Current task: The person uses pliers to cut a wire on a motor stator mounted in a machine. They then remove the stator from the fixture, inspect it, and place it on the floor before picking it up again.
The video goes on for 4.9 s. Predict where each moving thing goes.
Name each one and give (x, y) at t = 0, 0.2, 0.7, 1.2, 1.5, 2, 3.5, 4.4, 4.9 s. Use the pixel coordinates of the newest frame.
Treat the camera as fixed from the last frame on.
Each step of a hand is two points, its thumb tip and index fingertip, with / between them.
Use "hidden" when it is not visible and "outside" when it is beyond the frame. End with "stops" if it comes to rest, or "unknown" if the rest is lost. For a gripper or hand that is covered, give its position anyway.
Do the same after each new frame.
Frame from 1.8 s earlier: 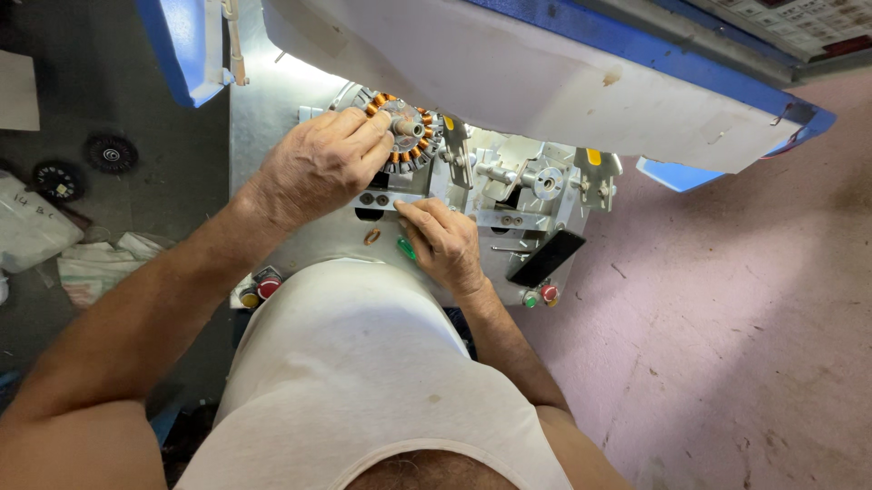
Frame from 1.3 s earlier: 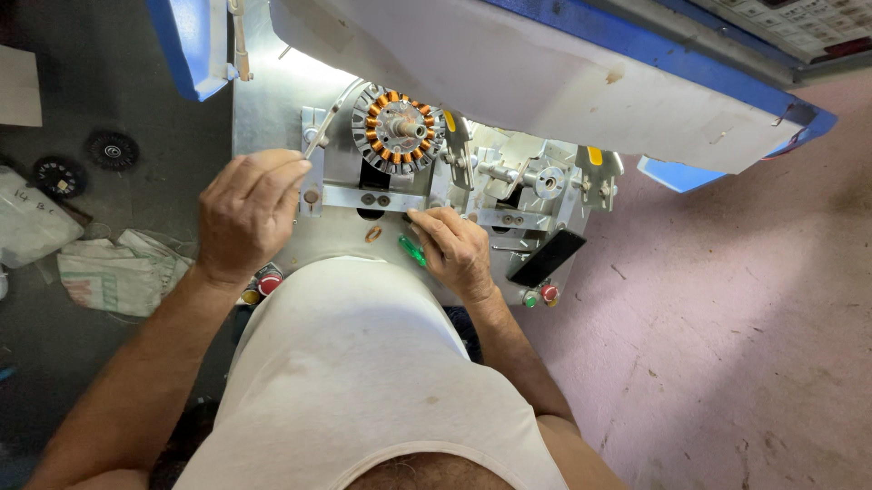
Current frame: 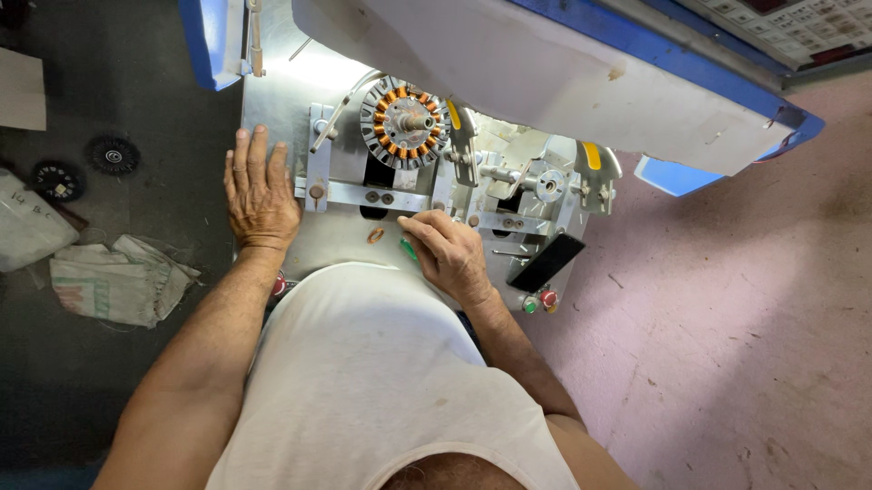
left hand: (288, 173)/(280, 144) (288, 172)/(280, 144) (282, 176)/(281, 145) (286, 177)/(283, 145) (286, 173)/(284, 144) (285, 162)/(279, 133) (280, 154)/(283, 130) stops
right hand: (407, 234)/(403, 220) (411, 232)/(406, 219) (421, 225)/(418, 214) (420, 223)/(417, 211) (417, 222)/(414, 210) (384, 233)/(380, 222) (369, 231)/(364, 220) stops

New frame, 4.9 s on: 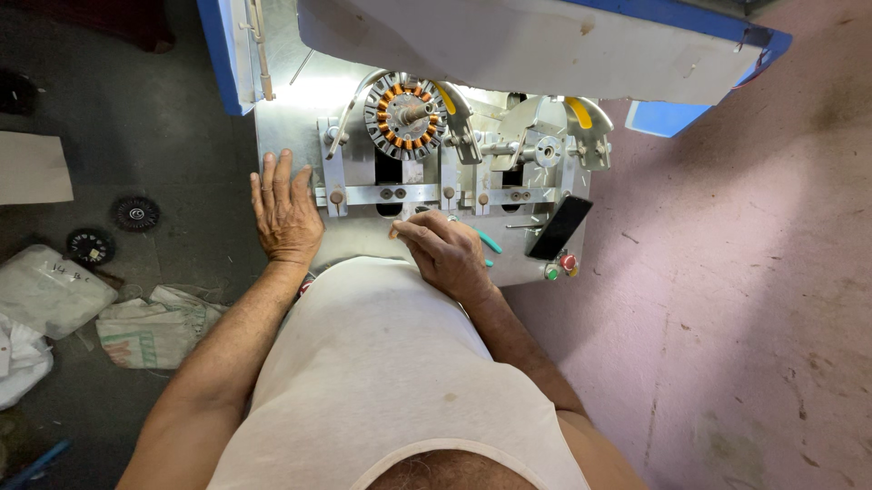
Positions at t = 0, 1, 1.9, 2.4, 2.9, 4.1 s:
left hand: (308, 189)/(306, 168) (308, 189)/(306, 168) (310, 188)/(307, 168) (327, 156)/(326, 143) (357, 139)/(354, 119) (351, 139)/(345, 121)
right hand: (401, 236)/(397, 227) (401, 232)/(396, 222) (421, 197)/(423, 174) (454, 143)/(465, 113) (452, 134)/(460, 109) (454, 142)/(466, 114)

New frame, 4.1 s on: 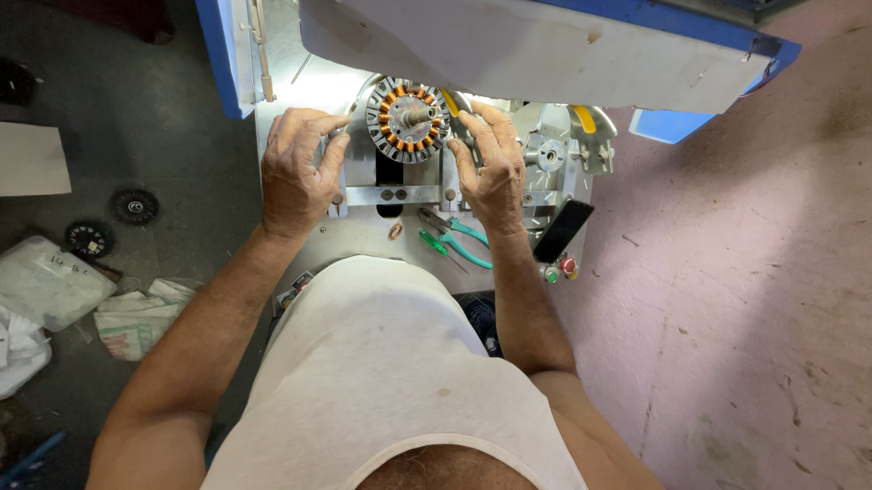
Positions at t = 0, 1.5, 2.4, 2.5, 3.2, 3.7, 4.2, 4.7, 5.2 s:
left hand: (348, 139)/(341, 121) (336, 124)/(332, 111) (349, 57)/(319, 39) (349, 58)/(326, 42) (366, 86)/(363, 74) (367, 87)/(366, 74) (376, 62)/(371, 46) (386, 63)/(376, 48) (379, 151)/(371, 132)
right hand: (450, 143)/(463, 115) (456, 150)/(466, 123) (458, 121)/(469, 106) (458, 121)/(470, 105) (458, 121)/(470, 111) (457, 122)/(469, 112) (455, 123)/(468, 112) (455, 119)/(468, 108) (473, 93)/(475, 91)

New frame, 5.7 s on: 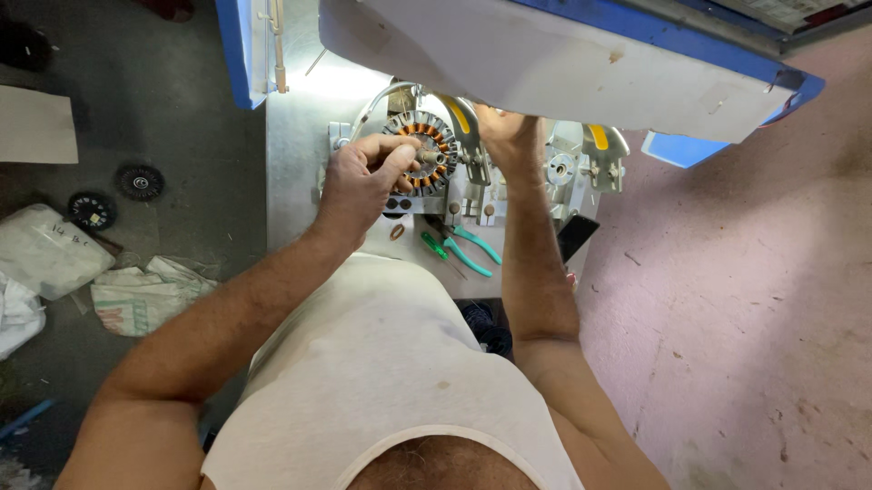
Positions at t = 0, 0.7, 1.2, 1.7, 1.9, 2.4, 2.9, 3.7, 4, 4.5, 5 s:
copper-wound motor stator: (420, 152) (420, 152) (420, 152) (420, 152) (420, 152) (420, 152) (420, 152) (420, 152) (420, 152) (420, 152) (396, 140)
left hand: (410, 151)/(419, 143) (436, 210)/(422, 203) (416, 239)/(424, 238) (363, 187)/(366, 191) (391, 189)/(381, 187) (425, 181)/(400, 164) (410, 170)/(385, 162) (438, 262)/(437, 252) (435, 257)/(430, 247) (451, 295)/(450, 286) (389, 253)/(390, 244)
right hand: (469, 90)/(473, 81) (446, 191)/(452, 185) (460, 213)/(459, 208) (459, 188)/(448, 180) (466, 185)/(456, 179) (447, 182)/(440, 171) (471, 143)/(457, 141) (450, 64)/(457, 52) (444, 62)/(455, 51) (428, 172)/(410, 177) (410, 128)/(428, 131)

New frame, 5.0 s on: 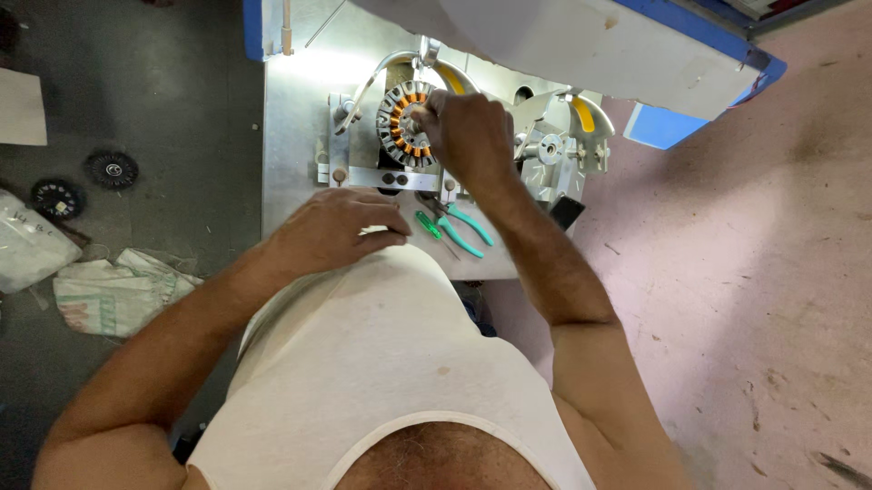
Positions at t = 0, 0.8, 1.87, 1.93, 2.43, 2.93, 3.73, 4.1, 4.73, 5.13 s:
copper-wound motor stator: (413, 124) (441, 88) (441, 88) (441, 88) (441, 88) (441, 88) (441, 88) (441, 88) (441, 88) (395, 89)
small copper wire coil: (405, 212) (405, 212) (405, 212) (405, 212) (431, 193) hidden hidden hidden hidden hidden
metal hex key: (324, 24) (324, 24) (324, 24) (324, 24) (324, 24) (324, 24) (324, 24) (312, 16) (387, 202) (418, 176)
left hand: (400, 241)/(400, 233) (342, 224)/(340, 213) (334, 227)/(330, 219) (338, 227)/(335, 218) (344, 221)/(342, 209) (335, 175)/(331, 166) (287, 32)/outside (260, 32)/(252, 25) (351, 178)/(351, 179) (373, 112)/(362, 86)
right hand: (418, 119)/(436, 121) (471, 107)/(487, 119) (432, 186)/(438, 178) (421, 197)/(425, 183) (408, 208)/(403, 197) outside (749, 51)/(759, 37) (548, 220)/(553, 209) (375, 204)/(374, 189) (406, 190)/(406, 175)

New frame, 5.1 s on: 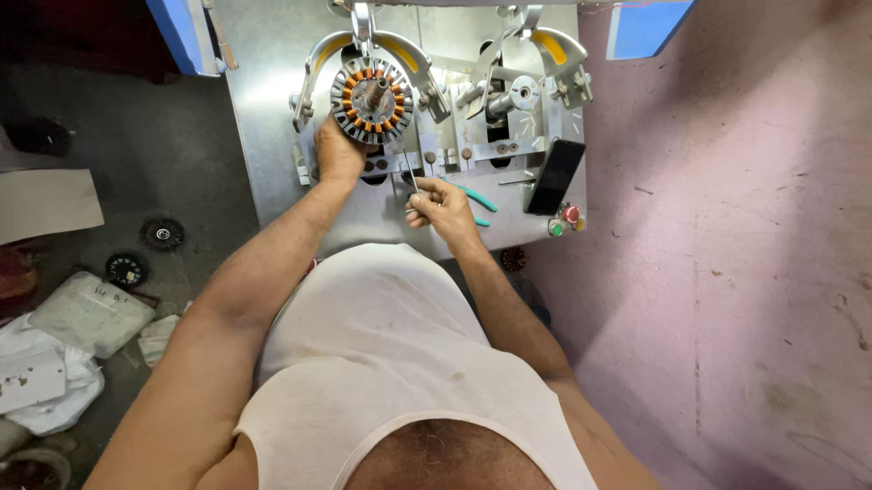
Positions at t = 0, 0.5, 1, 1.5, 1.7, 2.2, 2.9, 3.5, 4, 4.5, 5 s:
metal hex key: (411, 176) (387, 159) (390, 158) (390, 159) (392, 157) (391, 156) (397, 154) (400, 151) (396, 154) stops
left hand: (369, 130)/(354, 110) (358, 126)/(361, 115) (368, 127)/(360, 110) (372, 123)/(361, 108) (373, 125)/(362, 110) (373, 123)/(364, 108) (365, 118)/(375, 117) (376, 136)/(362, 121) (369, 129)/(363, 125) (371, 122)/(367, 122) (373, 126)/(368, 118)
right hand: (415, 194)/(412, 181) (398, 175)/(395, 164) (397, 167)/(393, 158) (395, 165)/(388, 155) (397, 166)/(390, 156) (396, 165)/(392, 152) (398, 162)/(394, 157) (397, 157)/(392, 150) stops

